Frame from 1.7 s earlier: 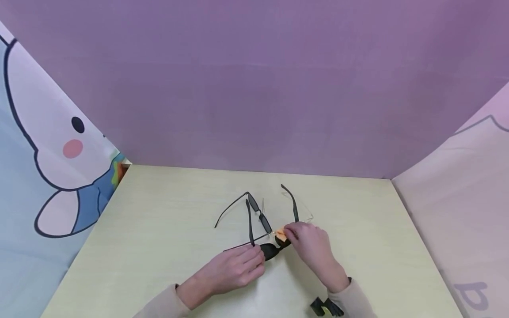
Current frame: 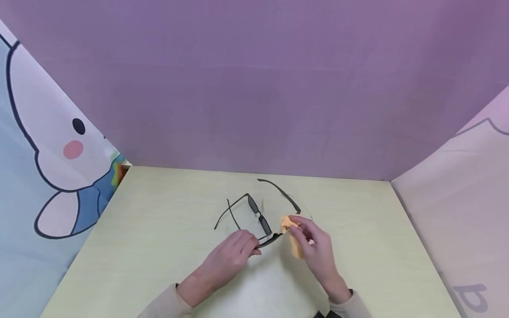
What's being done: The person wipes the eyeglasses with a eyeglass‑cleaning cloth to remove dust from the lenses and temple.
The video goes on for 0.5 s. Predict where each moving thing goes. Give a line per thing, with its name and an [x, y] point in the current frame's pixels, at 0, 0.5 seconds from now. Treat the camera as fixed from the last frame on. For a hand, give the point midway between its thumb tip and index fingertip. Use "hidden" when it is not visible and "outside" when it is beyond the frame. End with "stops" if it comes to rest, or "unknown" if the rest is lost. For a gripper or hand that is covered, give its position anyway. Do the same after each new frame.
black sunglasses with amber mirrored lenses: [278, 234] [259, 203]
left hand: [257, 248] [247, 236]

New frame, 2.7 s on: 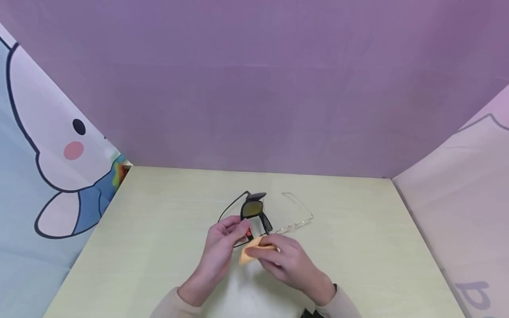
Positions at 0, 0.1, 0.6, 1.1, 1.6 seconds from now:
orange eyeglass-cleaning cloth: [254, 249] [252, 241] [254, 260] [254, 258] hidden

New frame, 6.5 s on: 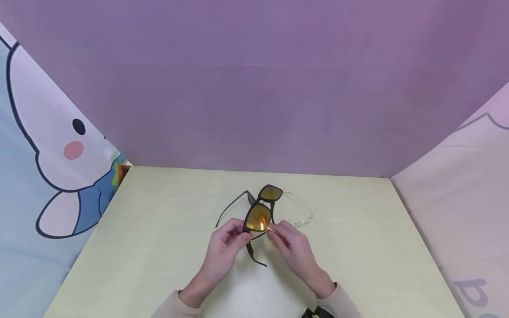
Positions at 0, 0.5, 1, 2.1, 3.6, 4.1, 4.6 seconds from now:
black sunglasses with amber mirrored lenses: [262, 202] [270, 217] [269, 217] [262, 213] [264, 214] [269, 221] [272, 221]
orange eyeglass-cleaning cloth: [271, 231] [282, 225] hidden [263, 248] [263, 252] [273, 241] [282, 231]
left hand: [250, 235] [254, 238] [255, 238] [249, 236] [252, 240] [259, 245] [261, 248]
right hand: [265, 233] [275, 228] [277, 228] [267, 241] [266, 246] [273, 234] [277, 232]

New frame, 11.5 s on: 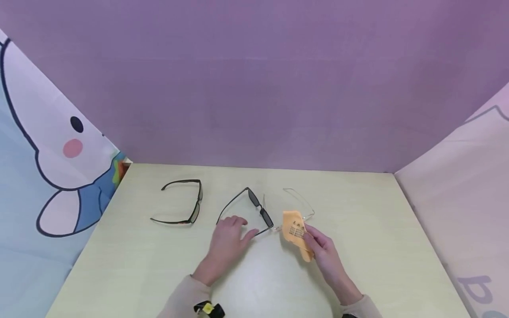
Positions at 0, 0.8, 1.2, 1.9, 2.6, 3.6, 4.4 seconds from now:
black sunglasses with dark lenses: [260, 208] [260, 208] [258, 209] [272, 211] [276, 217] stops
orange eyeglass-cleaning cloth: [296, 232] [295, 234] [296, 234] [275, 218] [266, 223] [265, 222] [263, 229]
left hand: [249, 227] [270, 231] [262, 231] [256, 240] [260, 244] [261, 246] [265, 237]
right hand: [301, 230] [300, 233] [301, 233] [289, 227] [272, 238] [273, 237] [273, 241]

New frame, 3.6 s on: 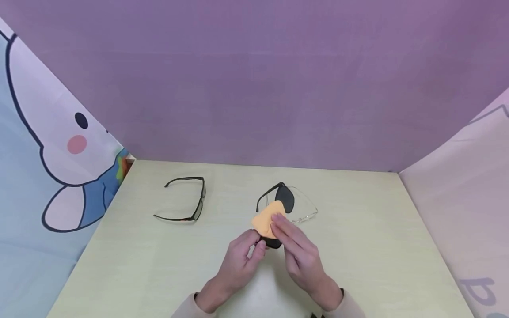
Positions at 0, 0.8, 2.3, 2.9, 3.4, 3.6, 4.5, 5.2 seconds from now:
black sunglasses with dark lenses: [278, 215] [282, 212] [279, 215] [280, 214] [276, 209] [278, 212] [283, 220] [286, 224]
orange eyeglass-cleaning cloth: [269, 220] [267, 227] [270, 220] [275, 220] [270, 232] [273, 223] [285, 206] [289, 200]
left hand: [265, 244] [269, 236] [264, 242] [264, 244] [263, 241] [263, 242] [265, 250] [266, 254]
right hand: [277, 235] [277, 239] [280, 235] [284, 234] [280, 244] [282, 237] [296, 217] [298, 212]

